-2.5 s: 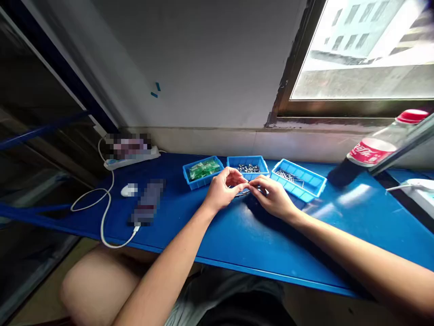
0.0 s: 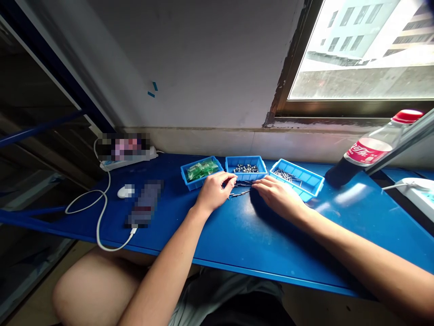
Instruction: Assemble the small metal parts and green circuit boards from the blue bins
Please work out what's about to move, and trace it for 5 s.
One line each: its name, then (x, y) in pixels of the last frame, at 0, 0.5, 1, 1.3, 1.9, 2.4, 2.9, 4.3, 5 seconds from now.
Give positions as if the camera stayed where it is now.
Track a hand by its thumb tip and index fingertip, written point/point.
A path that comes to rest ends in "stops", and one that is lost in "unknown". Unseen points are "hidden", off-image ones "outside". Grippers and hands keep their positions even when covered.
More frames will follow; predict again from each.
left hand: (236, 180)/(240, 180) (241, 185)/(245, 181) (247, 187)/(252, 185) (244, 184)/(238, 183) (247, 189)/(237, 183) (250, 189)/(250, 187) (248, 186)/(241, 185) (252, 190)/(245, 189) (253, 190)/(251, 185)
right hand: (258, 191)/(250, 192) (259, 187)/(251, 180) (252, 194)/(246, 192) (251, 192)/(246, 187) (252, 188)/(249, 189) (250, 191)/(249, 193) stops

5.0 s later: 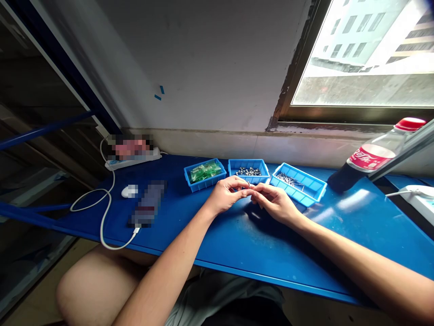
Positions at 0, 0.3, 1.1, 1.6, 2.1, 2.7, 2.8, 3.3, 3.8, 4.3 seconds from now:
thin metal rod: (253, 188) (275, 170) hidden hidden hidden hidden hidden hidden hidden hidden
left hand: (255, 193)/(253, 188) (243, 177)/(247, 182) (244, 183)/(248, 187) (248, 195)/(256, 191) (249, 190)/(250, 188) (250, 189)/(253, 187) (248, 188)/(251, 187) (251, 194)/(241, 192) (251, 191)/(239, 188) (252, 193)/(251, 192)
right hand: (253, 195)/(249, 197) (276, 177)/(268, 178) (260, 191)/(254, 191) (253, 195)/(252, 192) (253, 194)/(249, 190) (253, 196)/(251, 192) (252, 197)/(249, 194) (254, 193)/(253, 194) (253, 193)/(252, 195) (253, 196)/(250, 198)

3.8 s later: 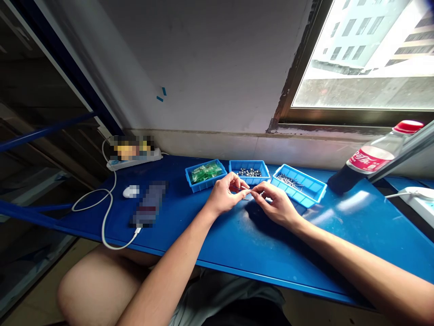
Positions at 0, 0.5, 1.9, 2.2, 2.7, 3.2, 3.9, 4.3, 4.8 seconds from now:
thin metal rod: (250, 190) (252, 190) (253, 187) (252, 188) (249, 186) (254, 188) (269, 176) hidden hidden
left hand: (252, 192)/(239, 189) (252, 194)/(251, 193) (255, 193)/(257, 188) (253, 193)/(251, 190) (253, 189)/(251, 187) (254, 194)/(256, 191) (246, 190)/(249, 190) (249, 201)/(254, 195) (238, 195)/(246, 196)
right hand: (253, 194)/(252, 196) (253, 197)/(250, 199) (253, 195)/(251, 196) (252, 197)/(248, 195) (252, 195)/(246, 193) (253, 197)/(250, 201) (265, 182)/(257, 183) (266, 181)/(259, 184) (252, 198)/(246, 193)

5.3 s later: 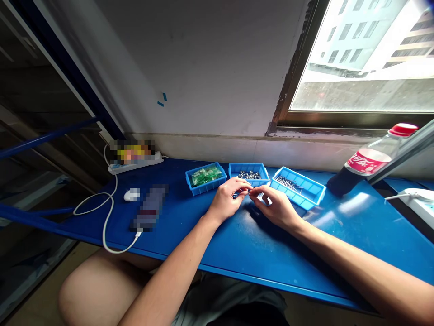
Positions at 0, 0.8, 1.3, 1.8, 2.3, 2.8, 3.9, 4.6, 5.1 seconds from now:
left hand: (246, 192)/(254, 191) (255, 198)/(260, 190) (250, 193)/(252, 189) (250, 200)/(247, 197) (251, 192)/(245, 183) (254, 196)/(255, 192) (257, 195)/(258, 192) (257, 195)/(251, 194) (257, 196)/(257, 194)

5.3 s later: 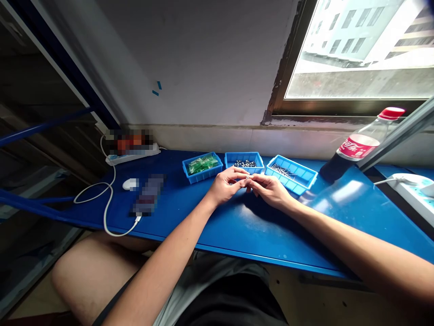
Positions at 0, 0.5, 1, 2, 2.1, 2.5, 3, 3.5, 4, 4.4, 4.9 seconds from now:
left hand: (250, 182)/(252, 179) (250, 183)/(248, 181) (251, 181)/(247, 180) (234, 185)/(241, 183) (234, 184)/(241, 183) (242, 181)/(244, 175) (249, 184)/(248, 171) (245, 180)/(248, 175) (245, 188)/(241, 182) (244, 181)/(240, 171) (249, 183)/(248, 177)
right hand: (249, 183)/(245, 187) (248, 185)/(247, 193) (247, 185)/(245, 190) (248, 184)/(246, 186) (248, 184)/(246, 186) (249, 182)/(245, 180) (249, 187)/(245, 177) (244, 188)/(242, 183) (246, 185)/(244, 186) (246, 184)/(244, 180) (246, 184)/(244, 186)

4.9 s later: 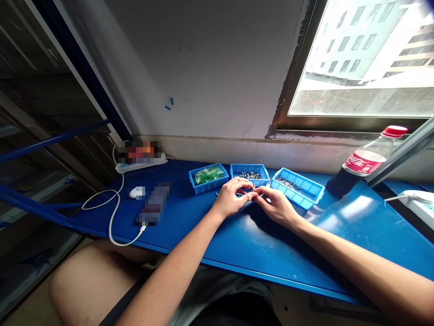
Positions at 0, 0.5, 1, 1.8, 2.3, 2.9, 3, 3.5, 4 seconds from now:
thin metal rod: (254, 191) (251, 190) (253, 190) (252, 190) (255, 189) (260, 186) (270, 176) hidden hidden
left hand: (256, 195)/(255, 189) (252, 191)/(249, 191) (256, 193)/(253, 192) (257, 195)/(251, 194) (254, 193)/(257, 189) (249, 194)/(254, 186) (248, 196)/(252, 184) (244, 194)/(251, 189) (253, 193)/(254, 182)
right hand: (253, 196)/(251, 198) (252, 197)/(247, 197) (253, 198)/(248, 199) (252, 200)/(248, 198) (254, 196)/(250, 198) (262, 186)/(255, 188) (269, 180)/(261, 182) (255, 196)/(251, 192) (252, 197)/(248, 199)

